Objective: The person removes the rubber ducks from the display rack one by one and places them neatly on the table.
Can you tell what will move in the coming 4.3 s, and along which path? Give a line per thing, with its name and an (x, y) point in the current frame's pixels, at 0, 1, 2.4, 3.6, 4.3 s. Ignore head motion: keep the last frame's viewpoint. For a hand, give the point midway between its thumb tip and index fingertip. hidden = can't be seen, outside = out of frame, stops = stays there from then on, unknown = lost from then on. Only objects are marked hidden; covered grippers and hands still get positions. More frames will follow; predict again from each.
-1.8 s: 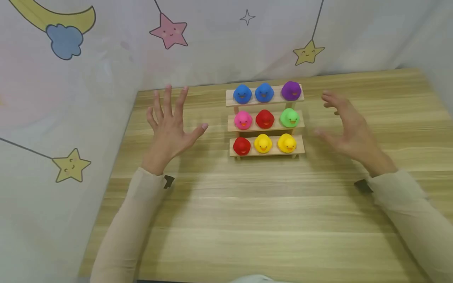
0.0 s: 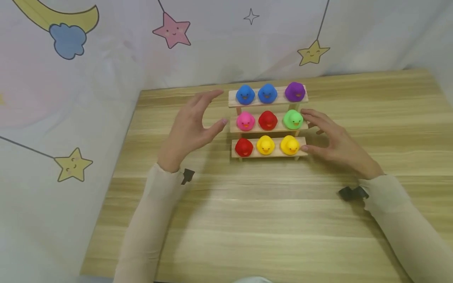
pink rubber duck: (246, 122) (246, 122) (237, 122) (193, 117) (188, 122)
left hand: (222, 107) (242, 121) (237, 123) (190, 117) (184, 122)

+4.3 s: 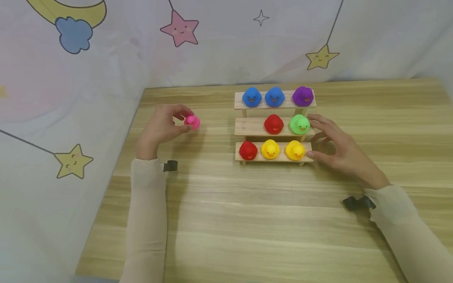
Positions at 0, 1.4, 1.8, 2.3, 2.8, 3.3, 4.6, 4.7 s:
left hand: (189, 122) (191, 130) (191, 130) (191, 129) (197, 122) (210, 122) (262, 124) (265, 124)

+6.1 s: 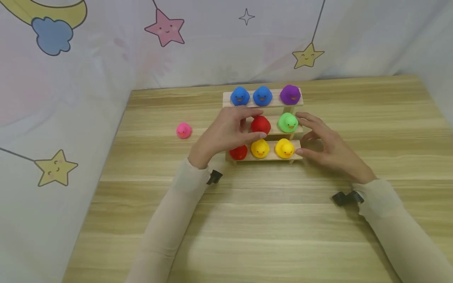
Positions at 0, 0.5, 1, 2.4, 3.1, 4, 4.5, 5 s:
red rubber duck: (260, 126) (252, 126) (231, 122) (197, 120) (196, 122) (199, 126) stops
left hand: (259, 126) (251, 128) (229, 125) (194, 120) (193, 122) (196, 126) stops

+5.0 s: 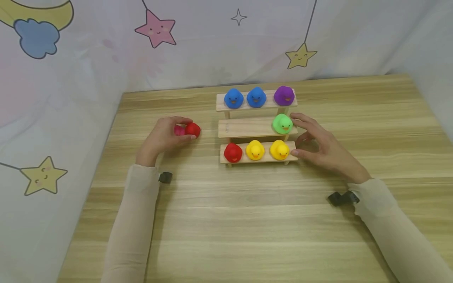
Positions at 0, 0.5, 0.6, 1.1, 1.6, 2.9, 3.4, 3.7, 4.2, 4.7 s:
left hand: (190, 130) (189, 130) (189, 130) (189, 129) (190, 127) (209, 117) (219, 120) (224, 121) (236, 125) (244, 128)

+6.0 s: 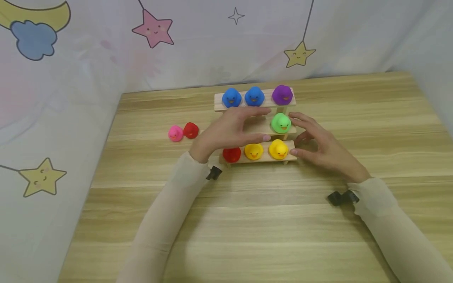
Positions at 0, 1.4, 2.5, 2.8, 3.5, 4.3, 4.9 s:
green rubber duck: (281, 123) (281, 123) (282, 124) (281, 121) (270, 117) (239, 111) (212, 103)
left hand: (265, 126) (279, 125) (282, 126) (280, 123) (268, 119) (236, 113) (209, 104)

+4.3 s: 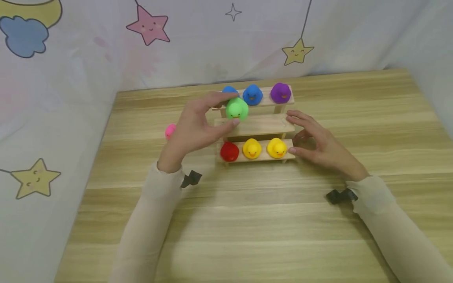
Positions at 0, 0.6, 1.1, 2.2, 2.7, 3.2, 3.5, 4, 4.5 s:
green rubber duck: (237, 109) (209, 101) (202, 104) (201, 114) (202, 115) (203, 121) (203, 123) (203, 126) (203, 126)
left hand: (234, 112) (207, 102) (200, 106) (200, 114) (199, 118) (201, 124) (201, 125) stops

